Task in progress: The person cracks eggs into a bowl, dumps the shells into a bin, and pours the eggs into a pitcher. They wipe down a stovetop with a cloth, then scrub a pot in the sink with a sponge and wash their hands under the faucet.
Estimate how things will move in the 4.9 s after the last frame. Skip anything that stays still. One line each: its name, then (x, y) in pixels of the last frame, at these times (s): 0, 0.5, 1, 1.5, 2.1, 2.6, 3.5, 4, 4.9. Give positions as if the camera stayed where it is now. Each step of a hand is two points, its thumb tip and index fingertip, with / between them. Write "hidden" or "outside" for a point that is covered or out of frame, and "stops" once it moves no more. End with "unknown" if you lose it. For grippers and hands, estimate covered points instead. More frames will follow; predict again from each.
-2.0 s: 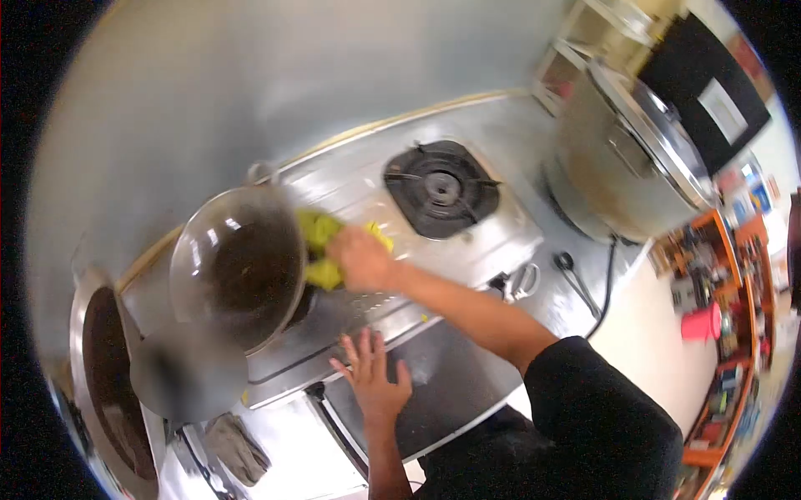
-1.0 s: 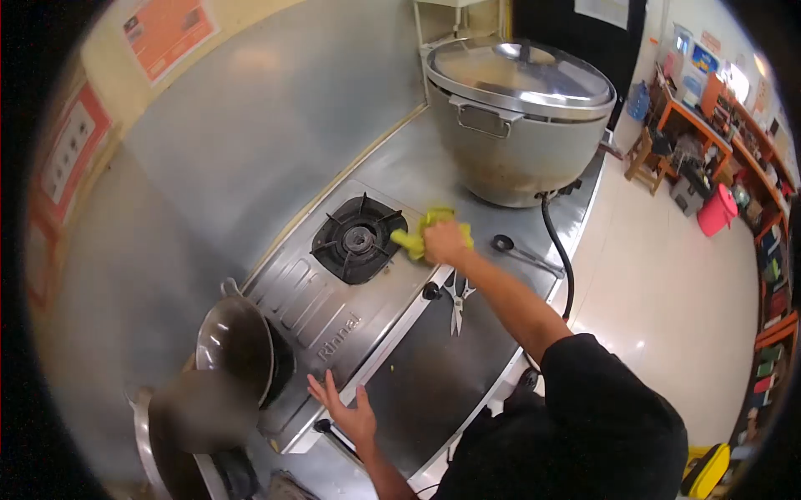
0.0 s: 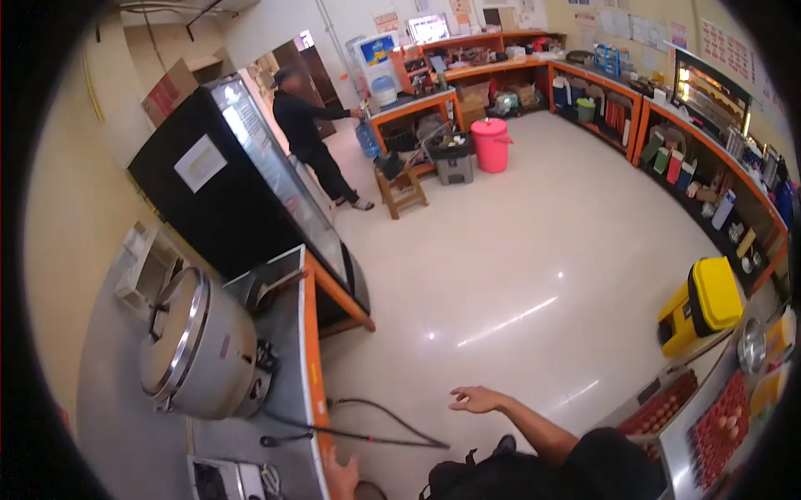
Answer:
left hand: (354, 463)/(330, 454) (464, 290)/(452, 280) (597, 223)/(594, 223) (638, 204)/(631, 206) (730, 197)/(729, 199) (719, 207)/(715, 206) unknown
right hand: (450, 407)/(452, 393) (601, 361)/(602, 365) (614, 361)/(609, 369) (762, 268)/(766, 271) (741, 253)/(745, 257) (778, 226)/(778, 226) unknown

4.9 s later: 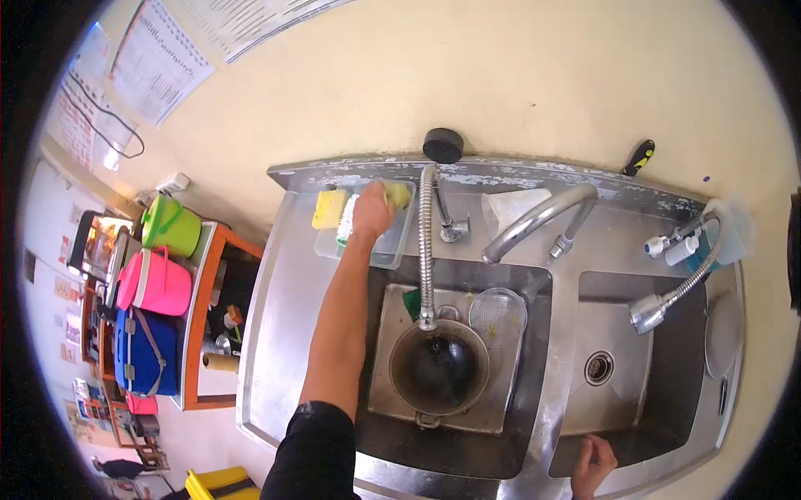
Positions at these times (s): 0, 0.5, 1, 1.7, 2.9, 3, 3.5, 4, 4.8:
yellow sponge: (396, 194) (404, 336) (372, 269) (346, 288) (389, 223) stops
yellow sponge: (329, 209) (329, 209) (330, 205) (364, 312) (370, 219) stops
left hand: (389, 200)/(383, 194) (402, 346)/(406, 338) (302, 214)/(303, 199) (303, 292)/(307, 284) (383, 395)/(390, 402) (393, 431)/(397, 432) (529, 387)/(522, 385) (563, 251)/(555, 246) (581, 287)/(563, 268)
right hand: (589, 442)/(590, 437) (416, 345)/(407, 336) (353, 256)/(360, 254) (331, 296)/(334, 278) (617, 324)/(649, 305) (629, 283)/(657, 263) (601, 242)/(601, 229) (566, 321)/(553, 301) (604, 339)/(599, 340)

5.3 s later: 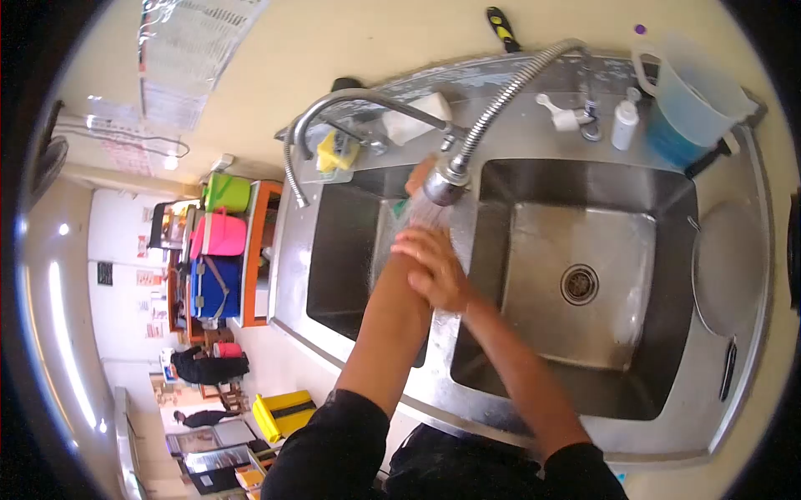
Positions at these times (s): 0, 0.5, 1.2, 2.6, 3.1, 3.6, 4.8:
left hand: (463, 179)/(457, 162) (441, 165)/(433, 152) (438, 221)/(429, 211) (339, 425)/(342, 427) outside (321, 492)/(324, 493) (265, 424)/(269, 425)
right hand: (410, 268)/(402, 244) (405, 201)/(403, 187) (433, 211)/(430, 201) (383, 394)/(391, 382) (319, 440)/(322, 431) (323, 407)/(327, 398) (258, 361)/(261, 357)

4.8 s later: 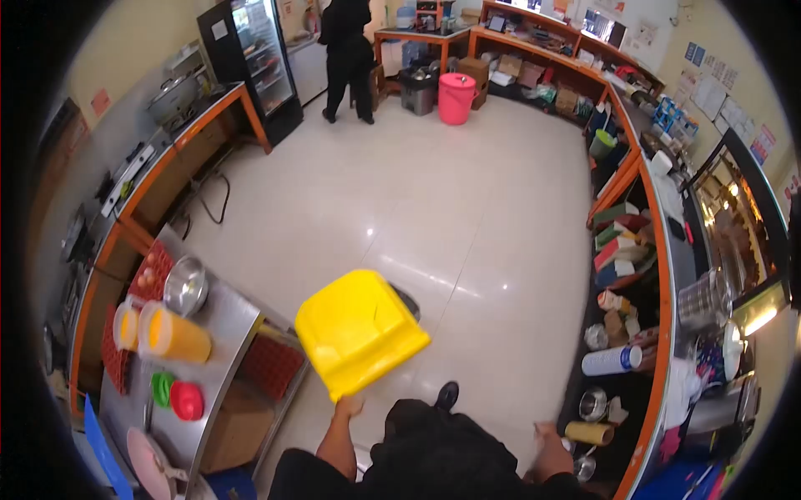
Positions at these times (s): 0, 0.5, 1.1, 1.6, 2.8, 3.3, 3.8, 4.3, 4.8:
yellow-green cloth: (127, 189) (127, 189) (127, 189) (127, 189) (127, 189) (128, 177) (149, 141) (145, 146) (137, 137)
left hand: (363, 399)/(359, 395) (374, 302)/(369, 311) (359, 164)/(358, 170) (315, 195)/(314, 207) (137, 182)/(134, 188) (126, 175)/(128, 178) (135, 131)/(139, 129) (146, 136)/(145, 135) (152, 148)/(153, 146)
right hand: (530, 425)/(534, 428) (533, 181)/(536, 178) (451, 167)/(455, 173) (324, 66)/(325, 68) (185, 118)/(186, 118) (164, 143)/(165, 145) (156, 142)/(153, 147) (153, 150)/(151, 152) (143, 144)/(143, 141)

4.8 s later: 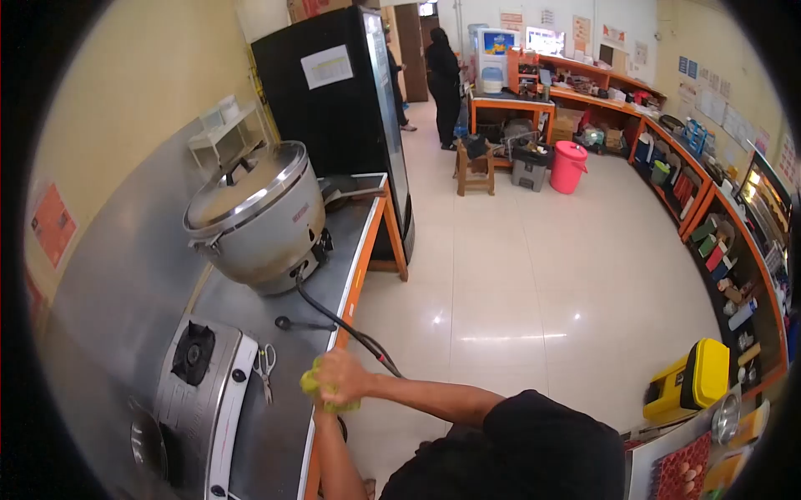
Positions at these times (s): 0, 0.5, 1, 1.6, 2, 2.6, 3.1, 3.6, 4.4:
yellow-green cloth: (324, 385) (292, 395) hidden hidden hidden hidden hidden (292, 433) (292, 433)
left hand: (338, 376)/(332, 367) (301, 399)/(281, 384) (405, 334)/(393, 321) (499, 292)/(491, 288) (524, 253)/(519, 256) (596, 188)/(593, 191) unknown
right hand: (326, 385)/(319, 376) (305, 373)/(290, 380) (524, 391)/(530, 397) (586, 368)/(588, 380) (642, 254)/(640, 257) (624, 269)/(622, 276) unknown

